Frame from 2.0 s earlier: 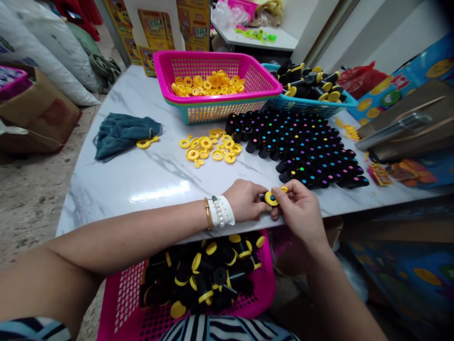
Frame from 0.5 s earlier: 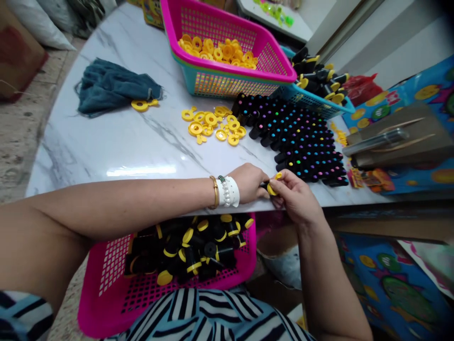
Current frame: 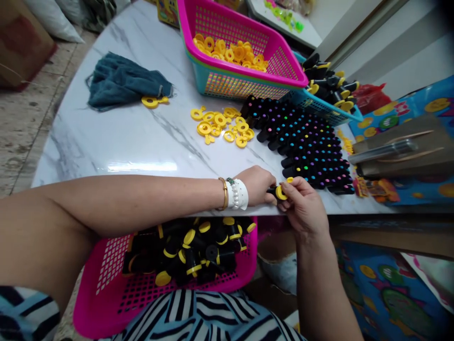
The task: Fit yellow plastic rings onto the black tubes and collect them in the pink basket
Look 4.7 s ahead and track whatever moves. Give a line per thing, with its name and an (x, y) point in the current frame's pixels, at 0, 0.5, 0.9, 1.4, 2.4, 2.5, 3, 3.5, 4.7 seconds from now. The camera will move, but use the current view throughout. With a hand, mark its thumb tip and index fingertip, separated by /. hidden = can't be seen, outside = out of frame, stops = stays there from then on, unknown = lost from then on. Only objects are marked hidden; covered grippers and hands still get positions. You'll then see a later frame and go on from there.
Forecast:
black tube: (273, 190) (269, 191) (274, 191) (277, 192) (280, 192) (277, 196) (276, 192) (270, 201) (267, 199)
yellow plastic ring: (281, 192) (278, 191) (280, 192) (283, 188) (283, 191) (280, 196) (281, 184) (274, 199) (275, 201)
left hand: (276, 202)/(271, 191) (277, 199)/(271, 194) (281, 195)/(283, 192) (286, 194)/(282, 194) (284, 187)/(273, 197) (285, 189)/(272, 198) (286, 199)/(273, 198) (281, 188)/(269, 199) (276, 214)/(272, 206)
right hand: (281, 183)/(289, 188) (281, 183)/(286, 187) (293, 179)/(289, 188) (289, 189)/(285, 183) (288, 186)/(289, 196) (287, 187)/(287, 195) (287, 186)/(287, 197) (282, 192)/(282, 199) (281, 195)/(284, 194)

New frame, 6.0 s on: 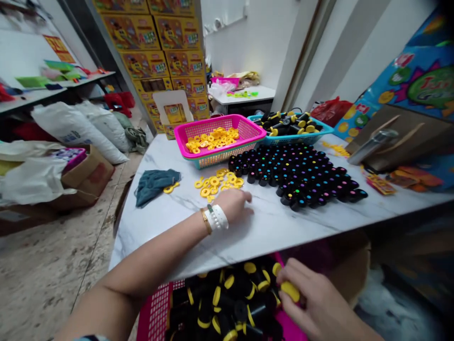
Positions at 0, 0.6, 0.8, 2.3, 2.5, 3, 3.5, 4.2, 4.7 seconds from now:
black tube: (298, 297) (301, 267) (300, 256) hidden hidden hidden hidden hidden hidden
yellow plastic ring: (290, 291) (312, 264) (310, 256) hidden hidden hidden hidden hidden hidden
black tube: hidden hidden hidden hidden hidden hidden (287, 195) (257, 198) (257, 204)
yellow plastic ring: hidden hidden hidden (278, 217) (289, 225) (301, 234) (300, 232) (300, 220) (265, 206)
left hand: (252, 217)/(250, 208) (278, 229)/(271, 222) (302, 263)/(296, 257) (275, 222)/(275, 223) (286, 220)/(283, 222) (292, 203)/(284, 194) (289, 201)/(290, 195) (259, 204)/(259, 195) (266, 210)/(263, 205)
right hand: (285, 288)/(278, 287) (313, 269)/(312, 252) (312, 267)/(311, 245) (301, 243)/(298, 229) (292, 224)/(285, 222) (303, 231)/(296, 223) (301, 238)/(294, 219) (298, 222)/(297, 217) (267, 204)/(270, 202)

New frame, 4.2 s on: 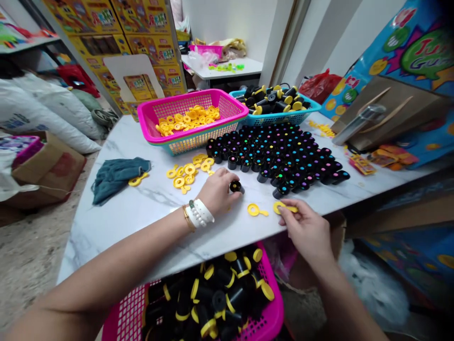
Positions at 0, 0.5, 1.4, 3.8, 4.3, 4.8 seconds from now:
black tube: (236, 187) (236, 193) (239, 195) hidden hidden hidden
yellow plastic ring: (280, 207) (243, 196) (242, 194) hidden hidden hidden
black tube: hidden hidden hidden hidden (273, 187) (271, 198)
yellow plastic ring: (254, 210) (254, 210) (254, 210) (254, 210) (288, 232) (284, 198)
left hand: (238, 192)/(239, 182) (245, 199)/(242, 193) (242, 185)/(243, 198) (251, 203)/(247, 199) (286, 201)/(275, 184) (279, 207)/(274, 199)
right hand: (278, 210)/(277, 204) (245, 193)/(248, 190) (245, 188)/(249, 186) unknown

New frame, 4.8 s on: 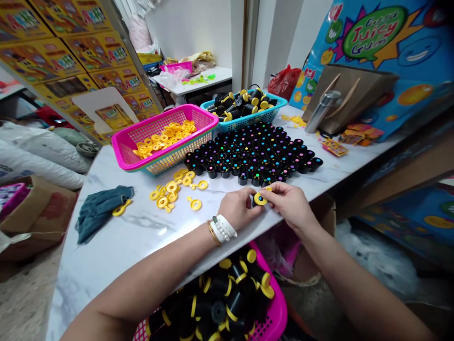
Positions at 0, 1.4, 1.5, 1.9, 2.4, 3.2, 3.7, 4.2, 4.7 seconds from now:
black tube: (254, 200) (256, 205) (256, 206) (261, 209) (254, 209) hidden hidden hidden hidden
yellow plastic ring: (260, 199) (263, 204) (263, 205) (268, 205) (266, 207) hidden hidden hidden hidden
black tube: hidden hidden hidden hidden hidden hidden hidden (239, 179) (240, 203)
yellow plastic ring: (196, 205) (196, 205) (196, 205) (196, 205) (196, 205) hidden hidden (253, 233) (250, 209)
left hand: (262, 207)/(257, 200) (257, 214)/(258, 209) (259, 214)/(259, 209) (265, 205)/(260, 204) (267, 217)/(267, 214) unknown
right hand: (259, 191)/(262, 194) (256, 195)/(265, 201) (256, 197)/(265, 202) (260, 198)/(264, 202) (257, 203)/(262, 203) (246, 217)/(247, 220) (242, 209)/(237, 203) (255, 240)/(245, 227) (248, 209)/(245, 202)

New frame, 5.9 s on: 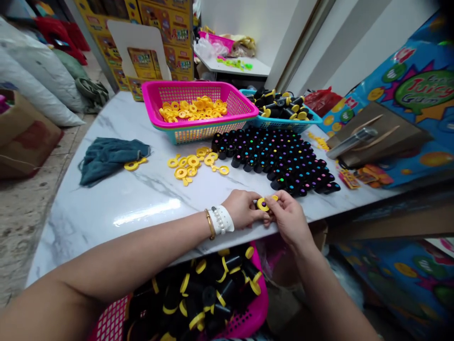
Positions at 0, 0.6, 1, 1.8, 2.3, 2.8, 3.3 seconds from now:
pink collecting basket: (186, 298) (186, 298) (186, 298) (186, 298) (186, 298) (192, 308) (190, 323)
black tube: (257, 204) (261, 206) (264, 208) (256, 210) (255, 209) (165, 311) hidden
yellow plastic ring: (263, 204) (265, 206) (266, 206) (260, 210) (260, 208) (173, 289) hidden
left hand: (271, 215)/(265, 215) (263, 215)/(268, 217) (269, 204)/(268, 218) (259, 220)/(254, 218) (265, 221)/(256, 210) (182, 313)/(178, 280) outside
right hand: (266, 197)/(271, 203) (266, 198)/(273, 204) (266, 198)/(272, 203) (271, 198)/(269, 209) (262, 209)/(264, 212) (262, 278)/(257, 271) (265, 305)/(255, 283)

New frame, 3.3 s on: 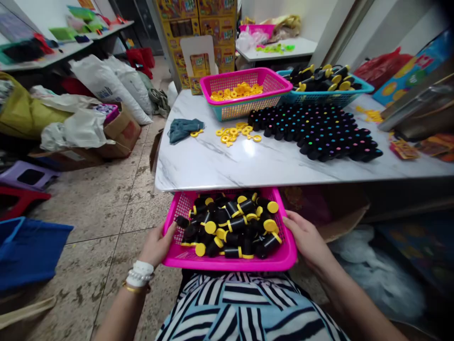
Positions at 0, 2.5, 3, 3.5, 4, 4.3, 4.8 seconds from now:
pink collecting basket: (228, 229) (231, 227) (240, 228) (244, 226) (250, 223) stops
black tube: hidden hidden hidden hidden hidden (315, 154) (268, 159)
left hand: (179, 223)/(178, 226) (210, 241)/(207, 247) (209, 239)/(201, 234) unknown
right hand: (282, 217)/(277, 211) (293, 215)/(288, 212) (293, 225)/(290, 227) (289, 210)/(283, 211) (340, 160)/(339, 154) (314, 155)/(317, 146) (277, 161)/(272, 156)

